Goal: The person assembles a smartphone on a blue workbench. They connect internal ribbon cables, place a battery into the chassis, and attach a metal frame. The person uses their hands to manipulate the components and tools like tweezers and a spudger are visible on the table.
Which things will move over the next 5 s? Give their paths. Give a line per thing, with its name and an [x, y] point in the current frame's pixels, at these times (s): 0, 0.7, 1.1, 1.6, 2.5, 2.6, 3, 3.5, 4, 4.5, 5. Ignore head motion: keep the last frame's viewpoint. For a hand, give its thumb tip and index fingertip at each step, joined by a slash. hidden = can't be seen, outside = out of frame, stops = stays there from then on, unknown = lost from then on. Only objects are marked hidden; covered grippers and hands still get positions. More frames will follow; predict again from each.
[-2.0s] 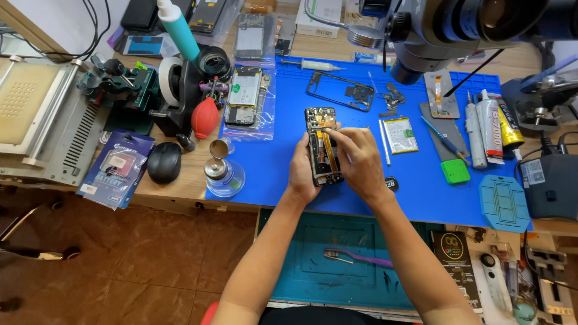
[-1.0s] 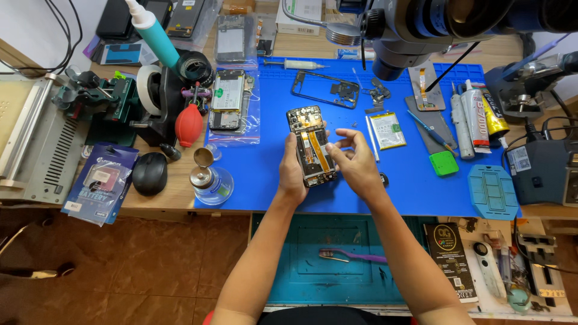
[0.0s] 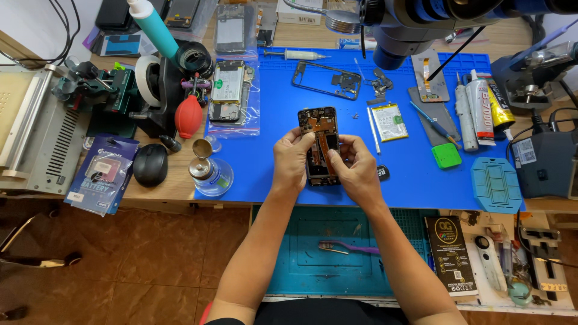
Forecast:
opened smartphone chassis: [321, 146] [322, 154] [325, 169] [328, 175] [331, 178] [328, 175] [331, 177] [327, 177] [320, 172] [315, 166] [316, 166]
left hand: [321, 139]/[315, 129] [322, 168]/[317, 131] [325, 189]/[318, 147] [331, 193]/[318, 148] [329, 179]/[340, 169] [327, 176]/[337, 164] [327, 178]/[327, 160] [320, 176]/[321, 160] [308, 173]/[312, 162] [307, 178]/[322, 157] [310, 178]/[314, 153]
right hand: [331, 156]/[336, 144] [334, 161]/[342, 148] [327, 162]/[328, 121] [327, 165]/[328, 120] [340, 158]/[335, 133] [338, 158]/[333, 146] [332, 166]/[335, 164] [327, 167]/[329, 165] [337, 176]/[337, 179] [318, 172]/[330, 167] [322, 169]/[319, 157]

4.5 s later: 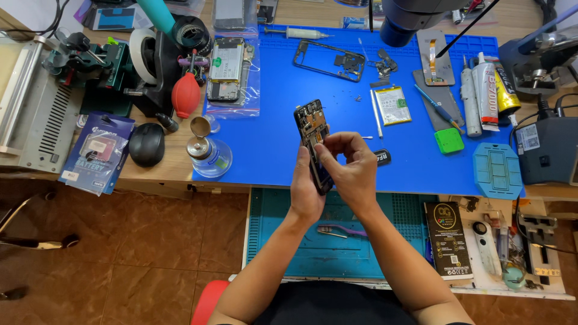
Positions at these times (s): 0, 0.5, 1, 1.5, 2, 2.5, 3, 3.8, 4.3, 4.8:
opened smartphone chassis: [315, 145] [316, 145] [317, 147] [318, 150] [319, 151] [318, 146] [319, 123] [324, 129] stops
left hand: [307, 157]/[322, 137] [309, 157]/[314, 132] [311, 159]/[314, 134] [311, 159]/[314, 136] [310, 157]/[319, 138] [299, 147]/[316, 132] [304, 127]/[304, 115] [307, 129]/[303, 121] [310, 131]/[308, 128] [310, 133]/[306, 128]
right hand: [319, 151]/[331, 146] [322, 148]/[320, 135] [322, 150]/[320, 137] [325, 149]/[319, 137] [325, 149]/[320, 138] [334, 139]/[328, 130] [326, 163]/[348, 105] [332, 163]/[337, 115] [326, 168]/[340, 122] [330, 151]/[339, 122]

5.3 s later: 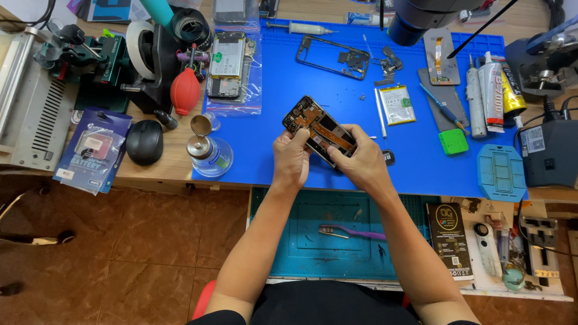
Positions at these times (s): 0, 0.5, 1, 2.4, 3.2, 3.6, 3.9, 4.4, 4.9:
left hand: [312, 133]/[310, 127] [309, 132]/[306, 128] [307, 133]/[305, 127] [304, 133]/[301, 126] [303, 132]/[298, 123] [306, 131]/[299, 120] [305, 133]/[296, 119] [307, 129]/[304, 118] [308, 132]/[308, 127]
right hand: [330, 155]/[336, 134] [316, 145]/[332, 141] [306, 138]/[328, 136] [302, 135]/[320, 119] [325, 149]/[324, 127] [326, 143]/[325, 123] [318, 148]/[322, 126] [319, 153]/[327, 127] [325, 155]/[331, 126]

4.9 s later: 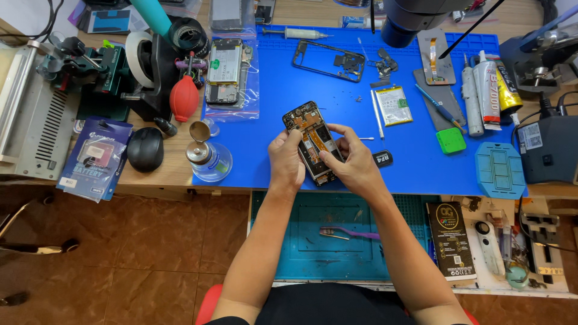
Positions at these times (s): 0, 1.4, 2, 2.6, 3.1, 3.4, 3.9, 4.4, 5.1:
opened smartphone chassis: [314, 143] [313, 142] [314, 142] [311, 138] [309, 138] stops
silver battery with yellow edges and green sticker: [394, 106] [394, 106] [394, 106] [394, 104] [406, 102] [397, 100] [313, 142] [307, 145] [310, 146]
left hand: [305, 135]/[304, 131] [306, 140]/[303, 124] [307, 140]/[305, 126] [309, 150]/[303, 120] [306, 148]/[301, 120] [299, 142]/[299, 118] [295, 147]/[292, 119] [299, 154]/[298, 117] [312, 143]/[304, 120]
right hand: [322, 158]/[327, 129] [321, 157]/[325, 128] [322, 158]/[328, 131] [387, 119]/[418, 100] [412, 109]/[412, 119] [402, 116]/[416, 108] [323, 147]/[330, 130] [316, 152]/[323, 138] [328, 152]/[331, 140]

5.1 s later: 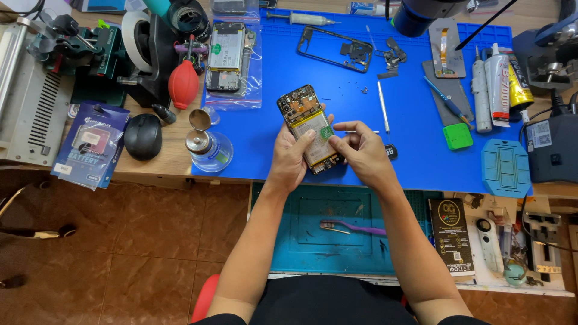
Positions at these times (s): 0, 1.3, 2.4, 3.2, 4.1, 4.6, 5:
left hand: [317, 136]/[310, 111] [319, 133]/[317, 119] stops
right hand: [333, 144]/[336, 133] [333, 129]/[318, 121] [332, 130]/[319, 120] [333, 128]/[322, 119] [333, 129]/[318, 119] [329, 129]/[318, 121] [325, 133]/[317, 121]

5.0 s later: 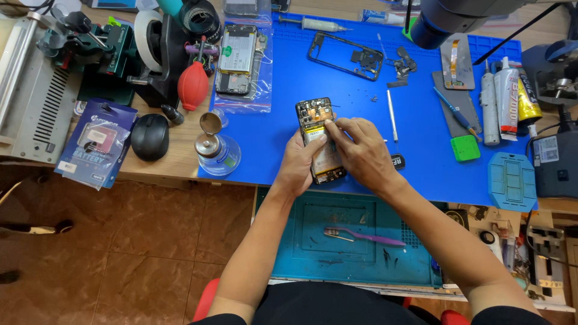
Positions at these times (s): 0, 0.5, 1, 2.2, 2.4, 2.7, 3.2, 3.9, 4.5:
opened smartphone chassis: [321, 141] [321, 140] [320, 137] [335, 137] stops
silver battery with yellow edges and green sticker: [323, 150] [326, 148] [325, 143] [348, 149] stops
black phone mid-frame: [345, 56] [346, 54] [347, 54] [345, 139] [340, 130] [336, 120] [346, 130] [372, 145] [366, 141]
left hand: [328, 138]/[328, 124] [326, 140]/[321, 121] [325, 137]/[305, 117] [335, 126]/[344, 113] [325, 122]/[334, 107] [320, 120]/[317, 99] [322, 114]/[325, 108] [359, 125]/[361, 125] [358, 127]/[357, 128]
right hand: [336, 140]/[328, 128] [373, 83]/[375, 79] [371, 78]/[377, 79] [389, 119]/[380, 122] [383, 103]/[377, 104] [362, 127]/[356, 118] [368, 128]/[362, 122] [378, 132]/[369, 137] [375, 125]/[368, 131]

